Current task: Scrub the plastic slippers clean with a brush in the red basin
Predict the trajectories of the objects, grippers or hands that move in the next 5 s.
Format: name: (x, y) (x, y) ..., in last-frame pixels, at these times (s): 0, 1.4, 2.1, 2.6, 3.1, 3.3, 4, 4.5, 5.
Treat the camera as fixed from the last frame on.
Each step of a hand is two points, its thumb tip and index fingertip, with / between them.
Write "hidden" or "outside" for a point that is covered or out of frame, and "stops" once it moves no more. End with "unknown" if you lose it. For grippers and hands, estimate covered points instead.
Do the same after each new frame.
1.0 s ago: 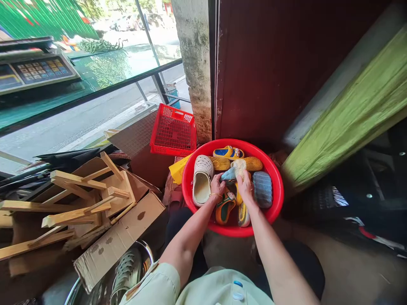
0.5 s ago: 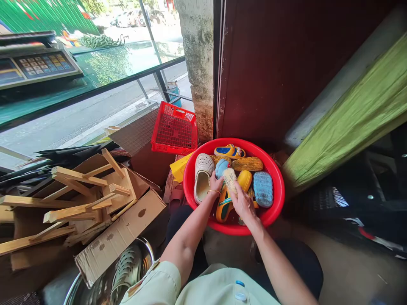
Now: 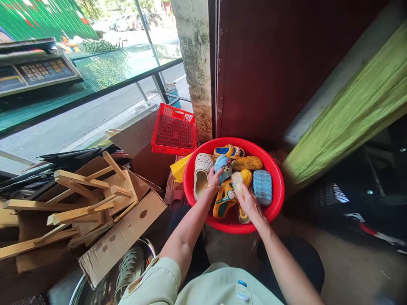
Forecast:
scrub brush with blue handle: (238, 184) (236, 176) (235, 185) (241, 180) (237, 188) (237, 189) (239, 196) hidden hidden
small light blue clog: (223, 168) (224, 173) (229, 174) (232, 183) stops
yellow cartoon clog with teal insole: hidden hidden hidden hidden hidden hidden (224, 152) (224, 171) (226, 174)
left hand: (223, 169)/(220, 166) (217, 162)/(220, 165) (223, 169)/(224, 171) (228, 174)/(225, 170) unknown
right hand: (240, 192)/(241, 181) (237, 183)/(239, 175) (237, 191)/(235, 183) (246, 191)/(244, 181) (244, 197)/(239, 188) (241, 198)/(238, 187) (246, 203)/(240, 194) unknown

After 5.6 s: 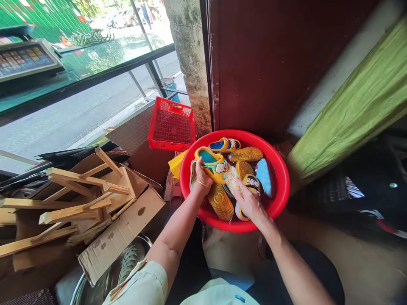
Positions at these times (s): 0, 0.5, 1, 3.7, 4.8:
scrub brush with blue handle: (234, 181) (244, 186) (232, 174) (250, 155) (241, 174)
yellow cartoon clog with teal insole: (214, 165) (219, 167) (224, 168) (230, 191) (230, 191)
plain yellow clog: (246, 154) (246, 154) (246, 154) hidden (215, 159)
right hand: (237, 191)/(235, 180) (250, 196)/(246, 183) (238, 187)/(238, 172) (250, 167)/(253, 156) (244, 187)/(243, 172)

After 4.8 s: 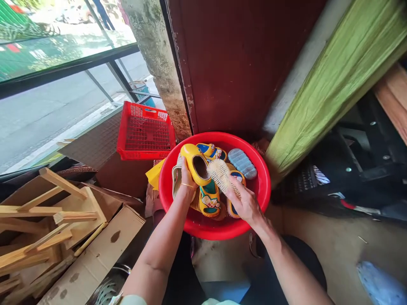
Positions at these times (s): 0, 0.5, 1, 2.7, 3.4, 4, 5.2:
scrub brush with blue handle: (223, 178) (223, 180) (218, 185) (226, 177) (233, 181) (255, 168) (263, 168)
plain yellow clog: (195, 164) hidden hidden (205, 170) (201, 158) (218, 174) (225, 164)
right hand: (227, 191)/(224, 175) (220, 181)/(219, 171) (224, 197)/(219, 184) (229, 191)/(228, 176) (238, 192)/(235, 180) (257, 179)/(258, 166) (265, 175)/(265, 167)

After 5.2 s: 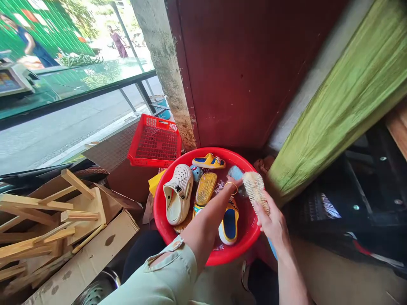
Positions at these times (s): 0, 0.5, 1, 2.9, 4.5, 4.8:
scrub brush with blue handle: (256, 193) (250, 193) (229, 199) (218, 204) (221, 213) (231, 209)
light blue clog with ridged sole: hidden hidden (189, 210) (197, 200) (183, 194) (196, 194)
right hand: (255, 202)/(259, 191) (250, 202)/(254, 191) (227, 210)/(234, 194) (217, 207)/(217, 196) (226, 223)/(225, 209) (236, 221)/(237, 205)

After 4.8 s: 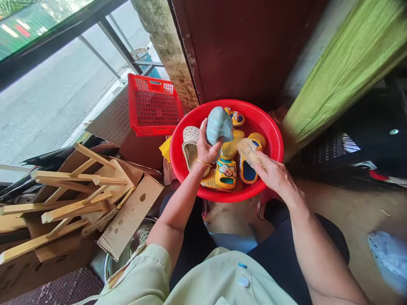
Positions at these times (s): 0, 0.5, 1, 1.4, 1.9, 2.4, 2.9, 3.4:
scrub brush with blue handle: (250, 154) (247, 151) (235, 158) (255, 141) (256, 144) (244, 151) stops
light blue clog with ridged sole: (219, 126) (217, 126) (221, 135) (223, 140) (215, 138) stops
yellow cartoon clog with teal insole: (209, 181) (209, 181) (209, 181) (209, 181) (209, 181) (209, 181) (222, 184) (221, 175)
left hand: (225, 139)/(209, 117) (218, 132)/(211, 122) unknown
right hand: (256, 164)/(255, 151) (252, 162)/(251, 148) (241, 167)/(238, 155) (256, 152)/(259, 140) (257, 157)/(259, 143) (246, 162)/(246, 148) (247, 166)/(247, 151) (246, 163)/(247, 148)

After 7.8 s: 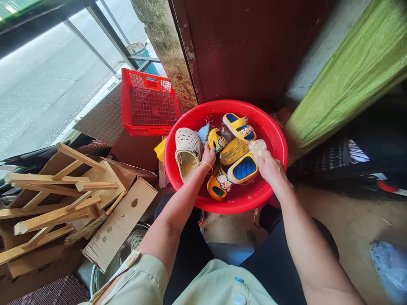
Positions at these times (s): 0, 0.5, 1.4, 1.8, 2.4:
scrub brush with blue handle: (259, 152) (238, 157) (248, 139) (224, 149) (268, 140)
yellow cartoon clog with teal insole: (216, 140) (221, 142) (225, 161) (214, 158) (224, 160)
right hand: (256, 157)/(259, 149) (235, 163)/(238, 150) (247, 148)/(252, 138) (228, 161)/(230, 147) (270, 141)/(267, 139)

